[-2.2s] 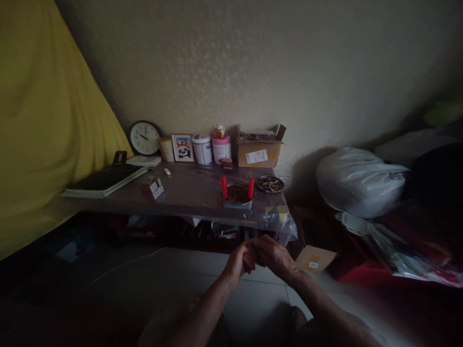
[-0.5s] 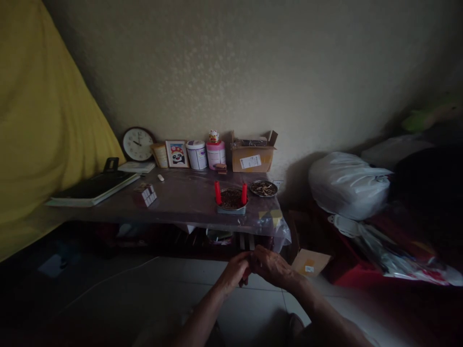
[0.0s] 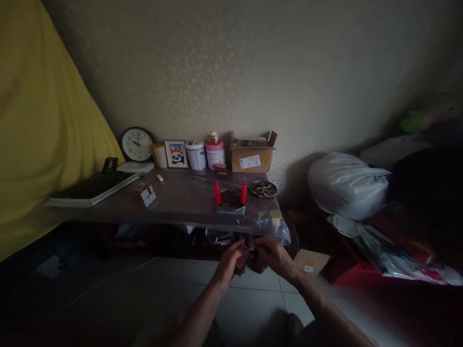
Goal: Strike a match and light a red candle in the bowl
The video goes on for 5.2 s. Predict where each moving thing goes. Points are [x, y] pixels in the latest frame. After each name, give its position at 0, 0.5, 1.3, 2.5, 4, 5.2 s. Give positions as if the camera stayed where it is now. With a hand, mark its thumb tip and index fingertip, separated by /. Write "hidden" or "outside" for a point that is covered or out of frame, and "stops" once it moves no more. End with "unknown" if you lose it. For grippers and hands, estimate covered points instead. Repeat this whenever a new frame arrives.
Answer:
small matchbox: [242, 257] [239, 254] [234, 255] [242, 241] [245, 241] [233, 231]
wooden matchstick: [252, 251] [251, 243] [242, 247] [254, 234] hidden [238, 224]
left hand: [243, 250]/[244, 240] [237, 246]/[242, 237] [236, 246]/[239, 244] [237, 241]/[239, 234] [244, 242]/[245, 235] [228, 232]/[233, 226]
right hand: [260, 249]/[254, 248] [254, 242]/[253, 244] [245, 249]/[245, 252] [259, 235]/[257, 237] [257, 237]/[254, 238] [246, 231]/[242, 228]

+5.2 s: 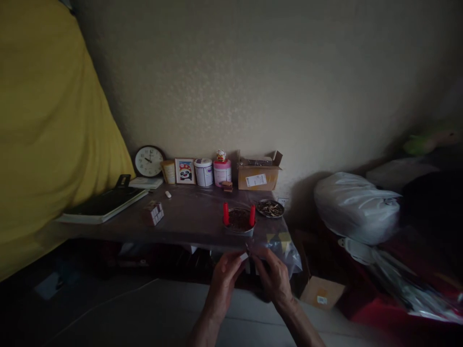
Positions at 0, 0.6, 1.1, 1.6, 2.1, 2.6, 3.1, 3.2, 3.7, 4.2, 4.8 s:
small matchbox: [243, 257] [240, 256] [238, 255] [236, 254] [235, 253] [235, 253] stops
wooden matchstick: [248, 250] [256, 248] [263, 244] [274, 236] [271, 238] [268, 235] [268, 224] [268, 222] [264, 212] [262, 207] [258, 205]
left hand: [239, 258]/[243, 252] [238, 256]/[240, 252] [236, 256]/[238, 252] [234, 254]/[235, 252] [233, 254]/[234, 251] [232, 254]/[233, 251] [231, 253]/[233, 249] stops
right hand: [257, 257]/[252, 253] [262, 257]/[257, 253] [269, 247]/[266, 245] [281, 239]/[278, 240] [278, 241]/[276, 243] [273, 239]/[271, 239] [273, 227]/[272, 227] [273, 224]/[272, 224] [271, 215]/[270, 215] [269, 209]/[267, 209] [265, 205]/[262, 208]

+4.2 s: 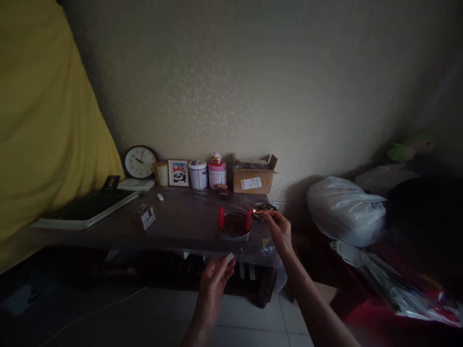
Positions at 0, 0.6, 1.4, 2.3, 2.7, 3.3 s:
wooden matchstick: [258, 212] [254, 210] [254, 209] [253, 209] [263, 206] [287, 216]
right hand: [265, 214]/[263, 214] [261, 210]/[258, 213] [260, 210]/[257, 212] [259, 210]/[258, 211] [272, 207]/[272, 207] [295, 219]/[295, 222]

